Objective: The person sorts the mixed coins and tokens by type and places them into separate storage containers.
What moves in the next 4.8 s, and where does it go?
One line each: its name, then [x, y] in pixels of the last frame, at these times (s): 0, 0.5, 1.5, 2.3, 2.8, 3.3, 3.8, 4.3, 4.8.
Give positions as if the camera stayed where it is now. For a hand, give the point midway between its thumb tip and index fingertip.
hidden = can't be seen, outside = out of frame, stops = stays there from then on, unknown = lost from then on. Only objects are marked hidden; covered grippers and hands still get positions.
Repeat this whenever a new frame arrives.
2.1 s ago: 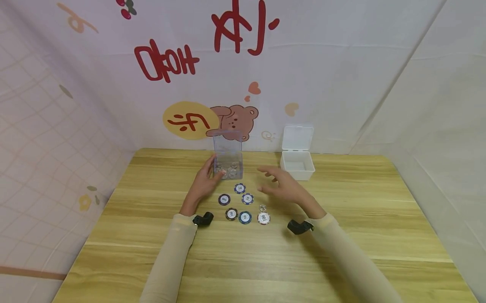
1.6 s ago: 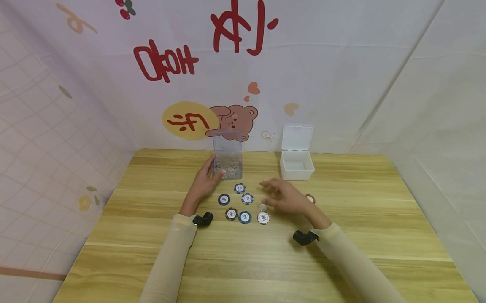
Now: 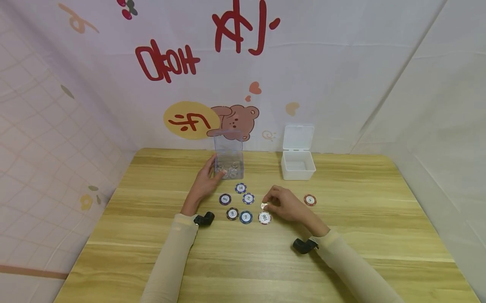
small silver coin: [264, 205] [263, 205] [258, 193] [252, 178] [249, 169] [246, 163] [243, 158] [241, 157] hidden
right hand: [265, 207] [265, 206] [261, 194] [255, 178] [252, 169] [250, 162] [246, 157] [242, 156] [242, 157]

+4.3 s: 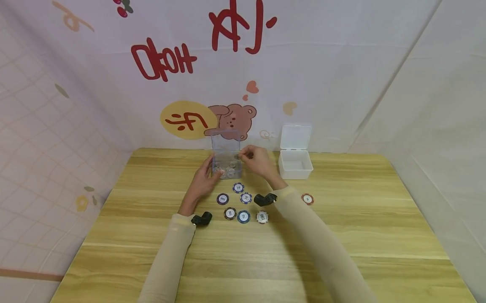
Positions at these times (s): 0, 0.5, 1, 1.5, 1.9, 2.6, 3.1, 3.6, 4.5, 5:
right hand: [240, 156] [240, 157] [243, 157] [254, 156] [265, 155] [288, 153] [304, 151] [307, 155] stops

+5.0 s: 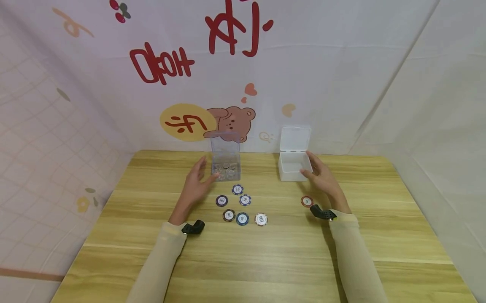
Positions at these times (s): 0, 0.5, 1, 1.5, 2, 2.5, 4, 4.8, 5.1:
dark purple poker chip: [222, 200] [222, 200] [222, 200] [222, 200] [222, 201] [224, 197] [250, 174] [265, 165] [270, 163]
left hand: [211, 165] [211, 180] [220, 197] [223, 201] [224, 202] [225, 199] [251, 176] [268, 167] [273, 164]

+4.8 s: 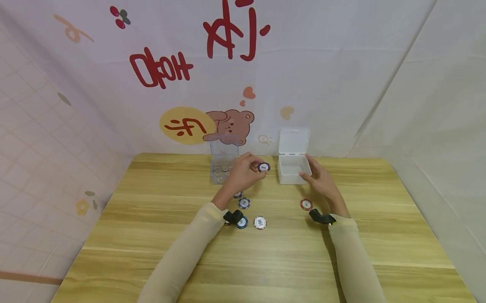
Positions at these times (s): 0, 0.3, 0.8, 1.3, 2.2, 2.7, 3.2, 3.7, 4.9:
dark purple poker chip: [264, 167] [269, 165] [278, 161] [285, 158] [296, 169] stops
left hand: [266, 169] [272, 167] [282, 162] [288, 160] [283, 152] [273, 151] [261, 161] [251, 172] [237, 192]

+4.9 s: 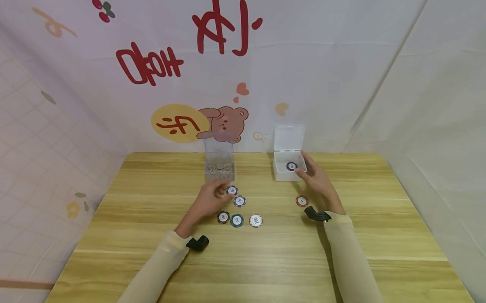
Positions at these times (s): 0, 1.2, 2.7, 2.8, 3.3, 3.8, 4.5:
blue and white poker chip: [232, 191] [231, 192] [238, 185] [239, 184] [245, 179] [253, 173] [265, 164]
left hand: [232, 190] [232, 193] [238, 188] [239, 187] [245, 182] [254, 175] [266, 167]

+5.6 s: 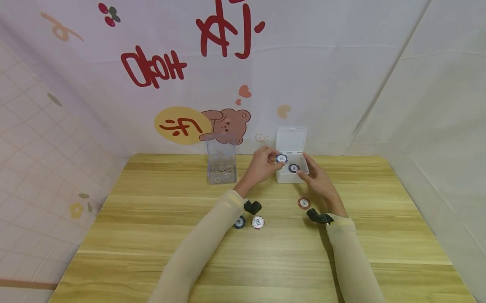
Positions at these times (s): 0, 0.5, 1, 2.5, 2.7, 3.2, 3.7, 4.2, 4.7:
blue and white poker chip: [281, 158] [283, 158] [285, 171] stops
left hand: [283, 160] [284, 159] [283, 155] [265, 160] [263, 164] [253, 172] [249, 182] [243, 193] [243, 204]

